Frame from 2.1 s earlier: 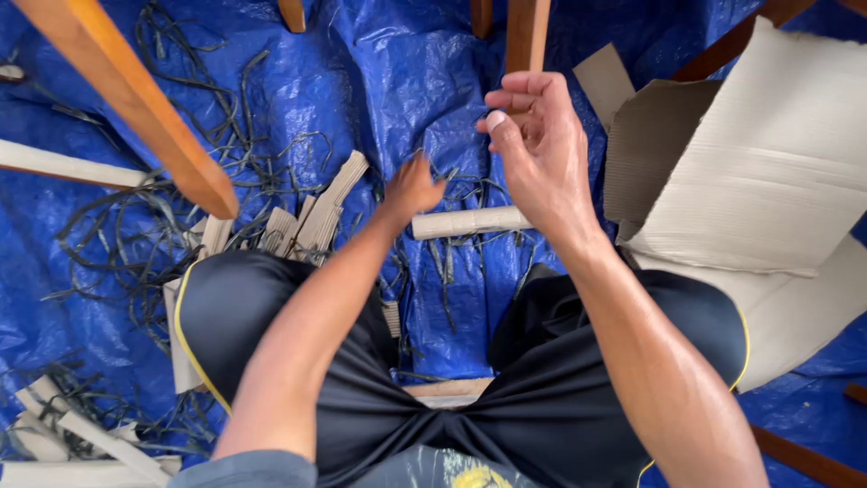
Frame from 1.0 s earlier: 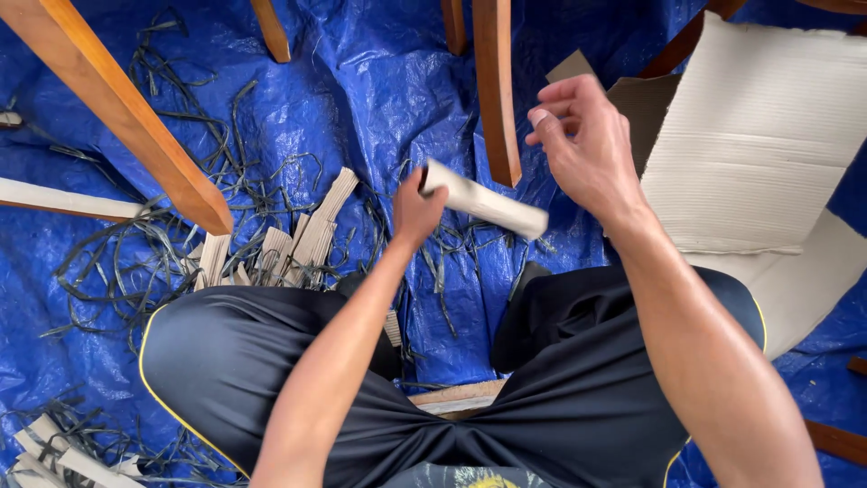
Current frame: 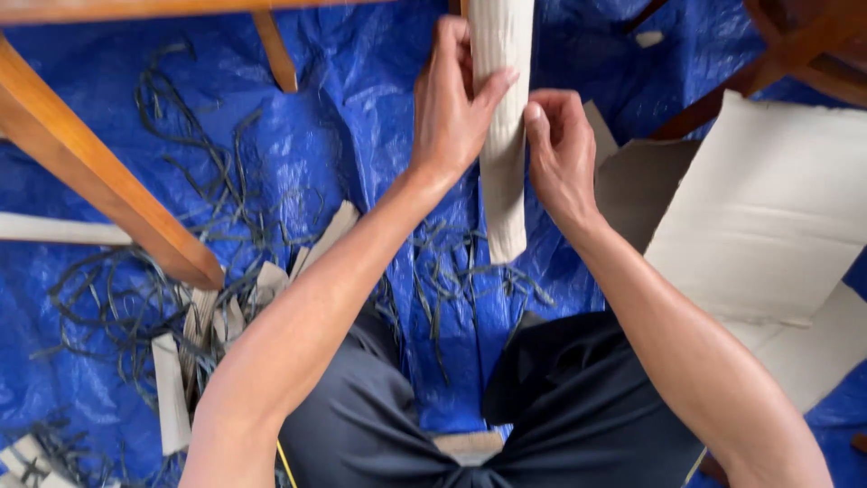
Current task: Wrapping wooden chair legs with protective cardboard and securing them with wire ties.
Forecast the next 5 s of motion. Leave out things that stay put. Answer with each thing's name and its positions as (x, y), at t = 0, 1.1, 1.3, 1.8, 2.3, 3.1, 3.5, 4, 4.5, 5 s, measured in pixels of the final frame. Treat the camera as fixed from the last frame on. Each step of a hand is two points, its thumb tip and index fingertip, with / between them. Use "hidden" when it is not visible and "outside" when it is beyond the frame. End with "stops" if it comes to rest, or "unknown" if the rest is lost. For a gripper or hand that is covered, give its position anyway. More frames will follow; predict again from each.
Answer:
folded cardboard strip: (503, 122) (523, 126) (515, 129) (501, 113) stops
grey-green plastic tie: hidden (481, 238) (468, 208) (521, 131) (518, 119) (504, 113) (508, 122) (502, 113) (495, 95) (535, 124)
left hand: (514, 64)/(477, 37) (477, 228)/(479, 225) (462, 209)/(466, 193) (519, 138)/(523, 131) (511, 121)/(506, 112) (477, 96)/(474, 99) (482, 93)/(480, 89) (478, 95)/(477, 114) (468, 85)/(464, 117) (487, 109)/(467, 109)
right hand: (528, 106)/(532, 104) (516, 103)/(519, 79) (512, 99)/(514, 76) (519, 91)/(525, 94) (531, 120)/(538, 114) (532, 94)/(531, 93) (529, 106)/(497, 114) (481, 118)/(510, 101) (525, 99)/(534, 106) (519, 103)/(525, 101)

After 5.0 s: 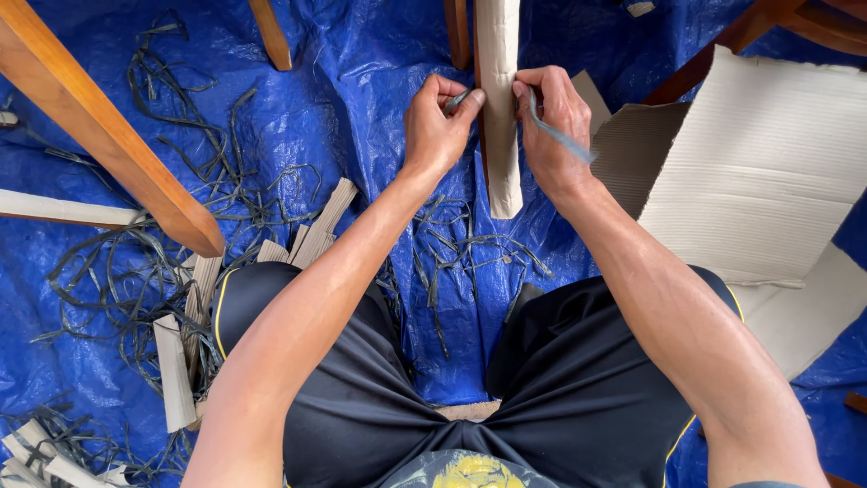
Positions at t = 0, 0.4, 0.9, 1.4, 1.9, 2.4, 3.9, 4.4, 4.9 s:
grey-green plastic tie: (531, 106) (537, 100) (497, 126) (498, 117) (498, 108) (504, 99) (503, 97) (504, 93) (494, 87)
left hand: (485, 93)/(465, 94) (484, 87)/(467, 103) (490, 94)/(476, 106) (518, 96)/(502, 101) (491, 108)/(485, 97) (483, 84)/(492, 104) (437, 65)/(439, 89) (445, 68)/(444, 88) (455, 83)/(464, 100)
right hand: (516, 84)/(522, 83) (523, 93)/(525, 90) (511, 112)/(500, 92) (495, 115)/(494, 100) (510, 109)/(494, 91) (504, 98)/(513, 97) (546, 81)/(536, 107) (518, 98)/(514, 95) (507, 85)/(509, 84)

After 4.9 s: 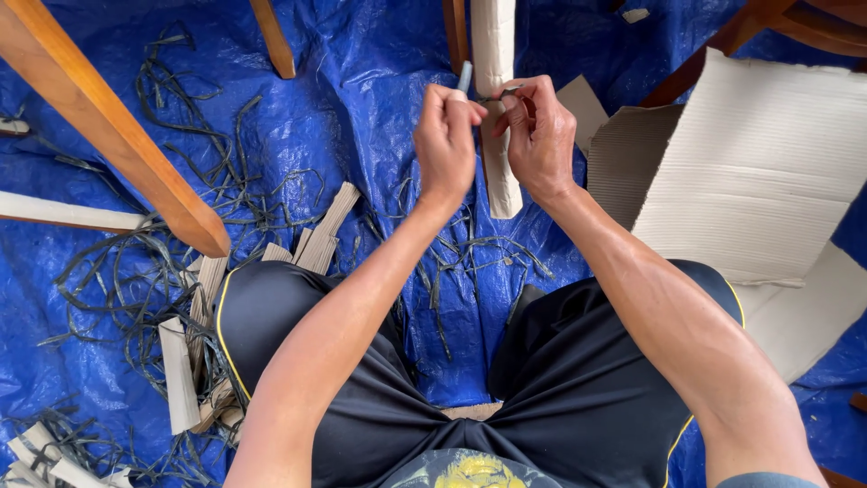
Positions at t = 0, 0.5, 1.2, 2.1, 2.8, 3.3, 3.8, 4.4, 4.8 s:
grey-green plastic tie: (493, 96) (518, 78) (500, 84) (490, 93) (486, 86) (504, 105) (513, 102) stops
grey-green plastic tie: hidden hidden hidden hidden hidden hidden hidden (483, 236) (511, 174)
left hand: (455, 93)/(464, 109) (518, 84)/(506, 85) (494, 107)/(492, 95) (498, 112)/(489, 98) (492, 111)/(483, 110) (471, 114)/(470, 111) (473, 220)/(470, 215) (483, 241)/(484, 240) (504, 179)/(506, 174)
right hand: (506, 94)/(508, 94) (500, 106)/(497, 98) (501, 88)/(512, 89) (505, 102)/(500, 103) (496, 93)/(500, 96) (535, 80)/(544, 98) (532, 104)/(552, 127) (540, 111)/(546, 131) (518, 165)/(506, 183)

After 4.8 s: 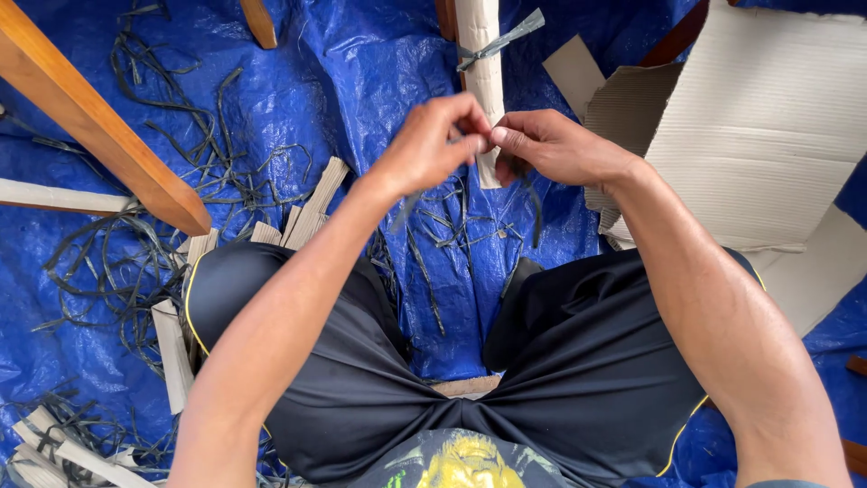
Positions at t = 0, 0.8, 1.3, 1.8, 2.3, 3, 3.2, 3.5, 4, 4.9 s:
grey-green plastic tie: (488, 141) (601, 119) (445, 77) (523, 114) (475, 114) (475, 115) (470, 108) (498, 115) (485, 95) (480, 96)
left hand: (481, 147)/(483, 141) (456, 99)/(474, 55) (443, 84)/(444, 99) (445, 89)/(449, 110) (482, 141)/(488, 123) (448, 75)/(461, 70) (471, 99)/(467, 104) (481, 89)/(486, 119) (435, 87)/(451, 95) (425, 81)/(439, 96)
right hand: (494, 131)/(484, 151) (531, 110)/(528, 108) (516, 80)/(514, 81) (516, 102)/(508, 95) (490, 106)/(481, 91) (483, 116)/(482, 121) (486, 115)/(479, 97) (483, 112)/(490, 103) (523, 86)/(532, 101) (495, 89)/(500, 87)

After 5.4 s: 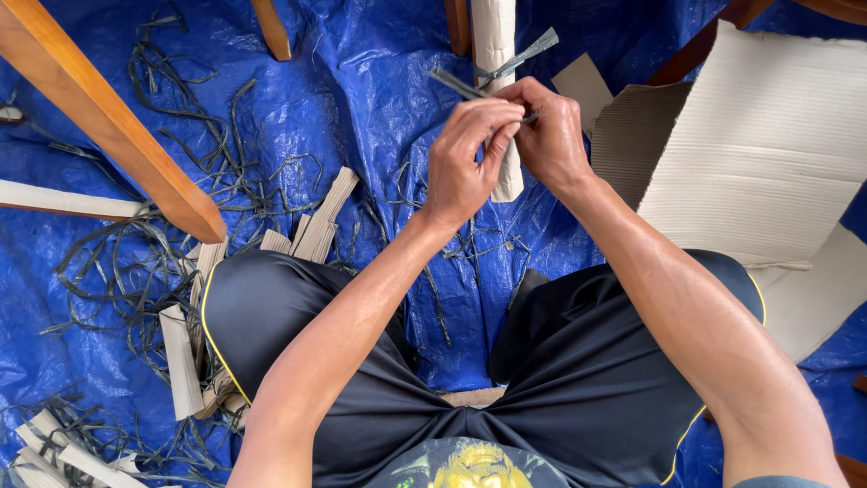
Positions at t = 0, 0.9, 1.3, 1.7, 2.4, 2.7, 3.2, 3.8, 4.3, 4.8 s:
grey-green plastic tie: (485, 98) (514, 106) (511, 117) (514, 129) (501, 117) (511, 119) (521, 129) stops
grey-green plastic tie: hidden hidden hidden hidden hidden hidden hidden (510, 234) (519, 115) (649, 17)
left hand: (515, 121)/(514, 110) (493, 113)/(495, 103) (500, 118)/(493, 113) (503, 102)/(500, 120) (471, 100)/(476, 107) (466, 107)/(468, 109) (492, 262)/(486, 247) (519, 232)/(513, 235) (478, 113)/(476, 107) (460, 92)/(453, 75)
right hand: (504, 108)/(503, 97) (503, 109)/(503, 107) (513, 122)/(516, 103) (511, 122)/(519, 111) (527, 115)/(538, 119) (557, 101)/(559, 107) (609, 76)/(629, 56) (525, 117)/(521, 143) (533, 112)/(528, 140) (655, 25)/(635, 39)

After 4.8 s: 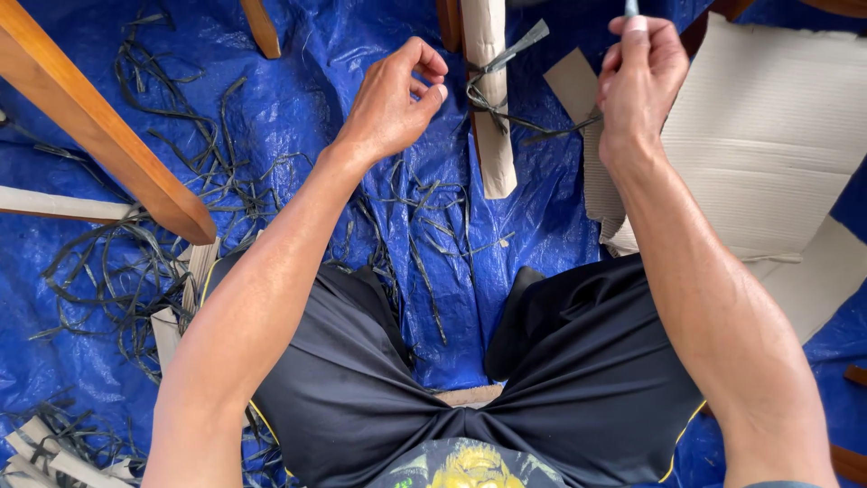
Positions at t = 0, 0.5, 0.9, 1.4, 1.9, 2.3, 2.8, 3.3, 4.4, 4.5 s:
grey-green plastic tie: (631, 11) (539, 32) (536, 27) (527, 21) (516, 20) (473, 35) (479, 49) (488, 49) (501, 65) (501, 65)
left hand: (443, 89)/(436, 72) (456, 6)/(482, 36) (456, 5)/outside (457, 7)/outside (447, 42)/(433, 23) (455, 49)/outside (495, 72)/outside (487, 45)/outside (483, 59)/(463, 54) (482, 57)/(462, 54)
right hand: (637, 19)/(617, 33) (528, 17)/(523, 12) (532, 19)/(526, 21) (548, 12)/(538, 3) (546, 34)/(527, 3) (495, 42)/(501, 32) (498, 47)/(482, 21) (483, 48)/(481, 46) (487, 53)/(504, 48) (488, 52)/(505, 48)

